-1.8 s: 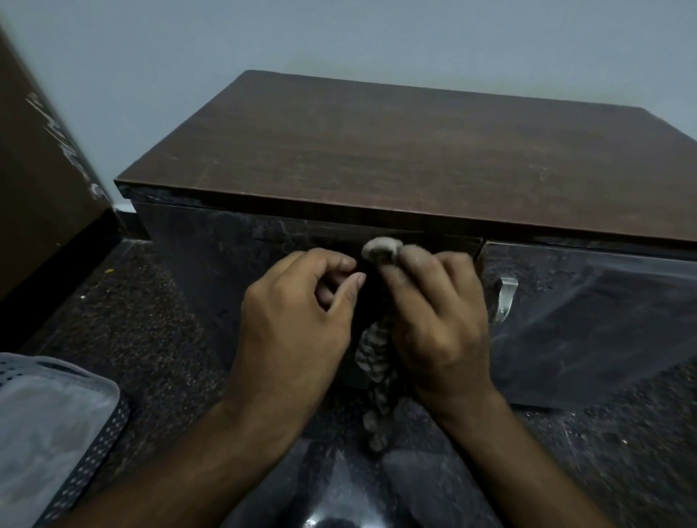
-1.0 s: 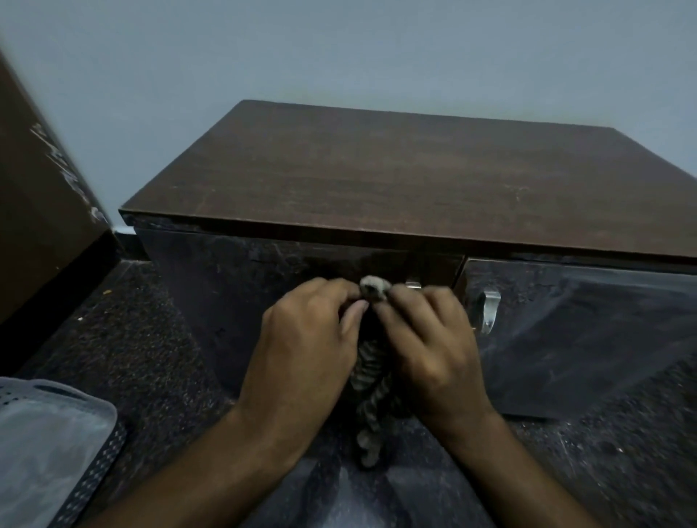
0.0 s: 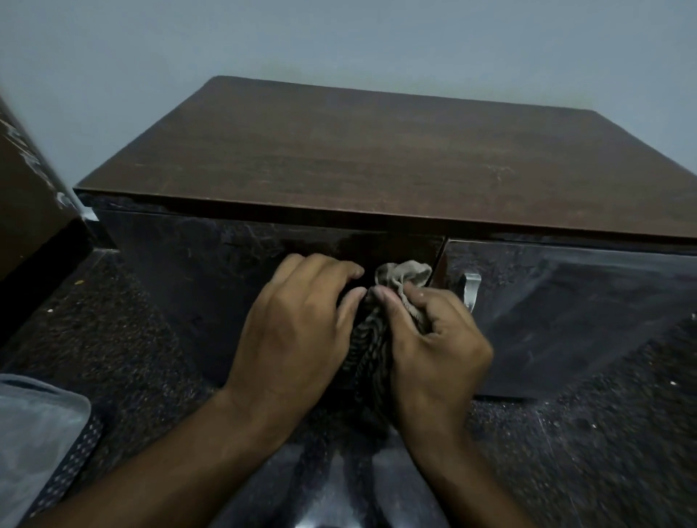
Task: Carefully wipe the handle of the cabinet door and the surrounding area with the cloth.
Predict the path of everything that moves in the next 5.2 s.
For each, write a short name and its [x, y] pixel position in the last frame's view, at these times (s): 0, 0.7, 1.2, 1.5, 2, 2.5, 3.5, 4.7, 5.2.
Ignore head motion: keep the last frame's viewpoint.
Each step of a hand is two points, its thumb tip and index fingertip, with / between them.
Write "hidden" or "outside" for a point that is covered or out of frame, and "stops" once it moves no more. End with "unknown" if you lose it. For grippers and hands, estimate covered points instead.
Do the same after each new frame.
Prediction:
striped cleaning cloth: [375, 332] [390, 342] [366, 355] [388, 340] [373, 368] [336, 350] [340, 354] [364, 363] [402, 284]
left hand: [358, 288]/[353, 274] [353, 270]/[344, 270] [351, 267]/[342, 270] [352, 269]/[343, 271] [351, 269]/[343, 274] [339, 270]/[340, 266] [331, 267]/[333, 263] [346, 277]/[341, 262] [347, 277]/[342, 262]
right hand: [383, 294]/[397, 292] [395, 278]/[400, 282] [389, 296]/[392, 300] [397, 283]/[401, 285] [398, 323]/[401, 333] [365, 294]/[362, 279] [381, 288]/[369, 291] [403, 322]/[398, 303] [388, 347]/[400, 290]

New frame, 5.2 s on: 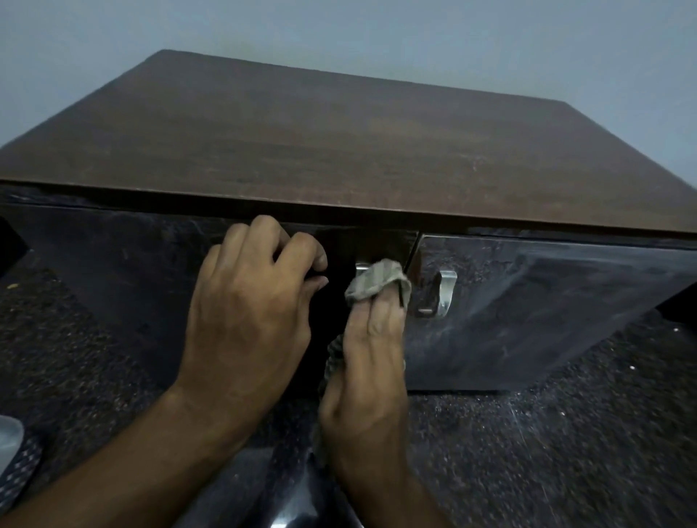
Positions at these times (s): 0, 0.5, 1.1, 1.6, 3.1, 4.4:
striped cleaning cloth: [374, 283] [389, 276] [363, 257] [350, 245] [337, 375] [332, 370]
left hand: [313, 277]/[307, 261] [311, 279]/[306, 262] [299, 271]/[300, 267] [286, 269]/[286, 266] [294, 272]/[297, 260] [292, 269]/[294, 255]
right hand: [360, 352]/[372, 290] [336, 363]/[375, 286] [328, 345]/[346, 262] [316, 307]/[329, 261] [370, 323]/[375, 300] [365, 294]/[359, 322]

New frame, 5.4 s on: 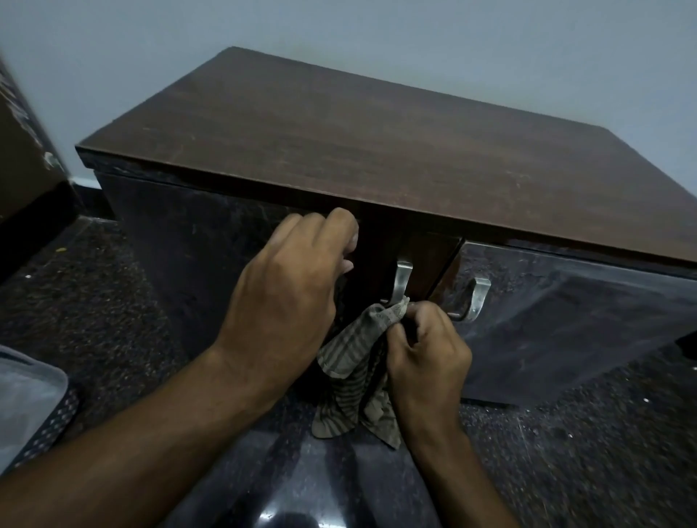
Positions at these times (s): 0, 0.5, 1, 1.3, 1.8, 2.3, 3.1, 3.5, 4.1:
striped cleaning cloth: [357, 368] [372, 341] [368, 346] [366, 365] [427, 390] [481, 390] [469, 370] [476, 359] [483, 363]
left hand: [343, 261]/[348, 248] [341, 260]/[345, 250] [341, 261]/[344, 249] [340, 262]/[347, 252] [425, 324]/[428, 307] [442, 349]/[442, 326] [450, 352]/[445, 316] [452, 344]/[446, 306] [450, 333]/[451, 288]
right hand: [404, 326]/[405, 337] [417, 265]/[413, 282] [413, 283]/[411, 296] [399, 307]/[398, 328] [453, 353]/[439, 353] [503, 299]/[488, 311] [471, 309]/[479, 320] [481, 295]/[490, 313] [484, 292]/[500, 305]

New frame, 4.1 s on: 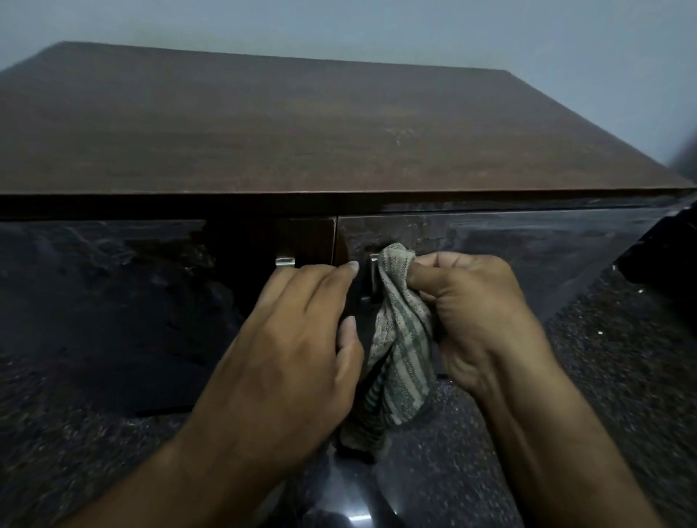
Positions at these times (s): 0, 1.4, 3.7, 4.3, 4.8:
striped cleaning cloth: [394, 348] [368, 380] hidden hidden hidden
left hand: [351, 323]/[349, 272] [330, 326]/[336, 281] unknown
right hand: [387, 268]/[400, 280] [391, 302]/[397, 319] unknown

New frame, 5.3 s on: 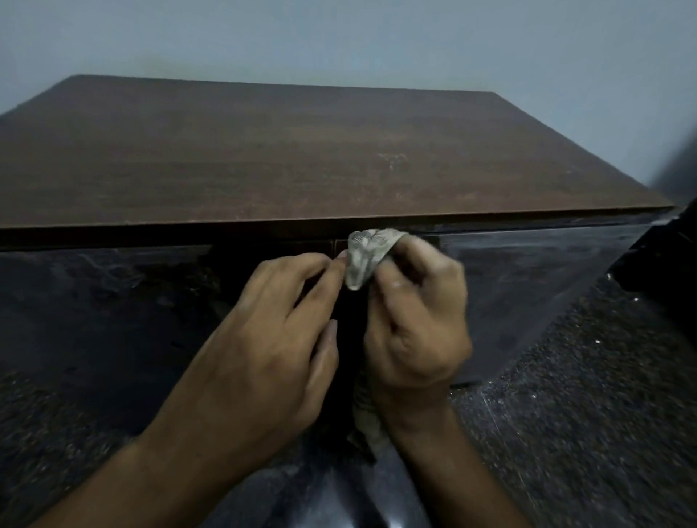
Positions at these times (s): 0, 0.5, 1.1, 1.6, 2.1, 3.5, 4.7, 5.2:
striped cleaning cloth: [359, 294] [371, 291] [373, 365] [375, 369] [372, 372] [362, 365] [363, 375] [353, 387]
left hand: [331, 323]/[334, 261] [338, 332]/[338, 268] [331, 339]/[337, 274] [317, 338]/[334, 276] [320, 337]/[342, 281] [322, 294]/[344, 279] [327, 298]/[351, 284] [323, 303]/[347, 286]
right hand: [389, 269]/[386, 254] [413, 264]/[409, 245] [418, 316]/[414, 311] [400, 319]/[395, 310] [399, 319]/[397, 311] [401, 294]/[401, 302] [394, 303]/[391, 297] [381, 330]/[381, 332]

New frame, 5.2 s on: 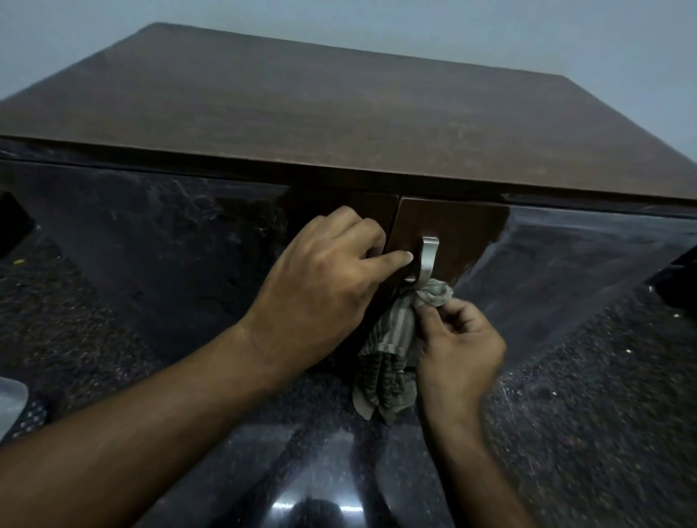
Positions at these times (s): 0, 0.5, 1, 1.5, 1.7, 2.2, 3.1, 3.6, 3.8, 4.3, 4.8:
striped cleaning cloth: [390, 346] [373, 346] [393, 350] [385, 355] [396, 358] [400, 359] [401, 347] [390, 348] [390, 332] [378, 347] [370, 282]
left hand: [377, 260]/[401, 248] [372, 265]/[388, 250] [366, 270]/[388, 251] [365, 273]/[391, 253] [369, 274]/[392, 253] [364, 280]/[391, 251] [368, 282]/[393, 254] [369, 283]/[392, 255] [369, 285]/[390, 256] [366, 285]/[385, 264] [344, 263]/[354, 268]
right hand: [423, 298]/[424, 299] [405, 303]/[410, 297] [430, 293]/[434, 283] [403, 307]/[421, 271] [414, 295]/[417, 270] [424, 291]/[414, 275] [434, 271]/[433, 261] [420, 275]/[425, 276] [422, 243]/[430, 246] [404, 287]/[419, 293] [374, 280]/[386, 263]

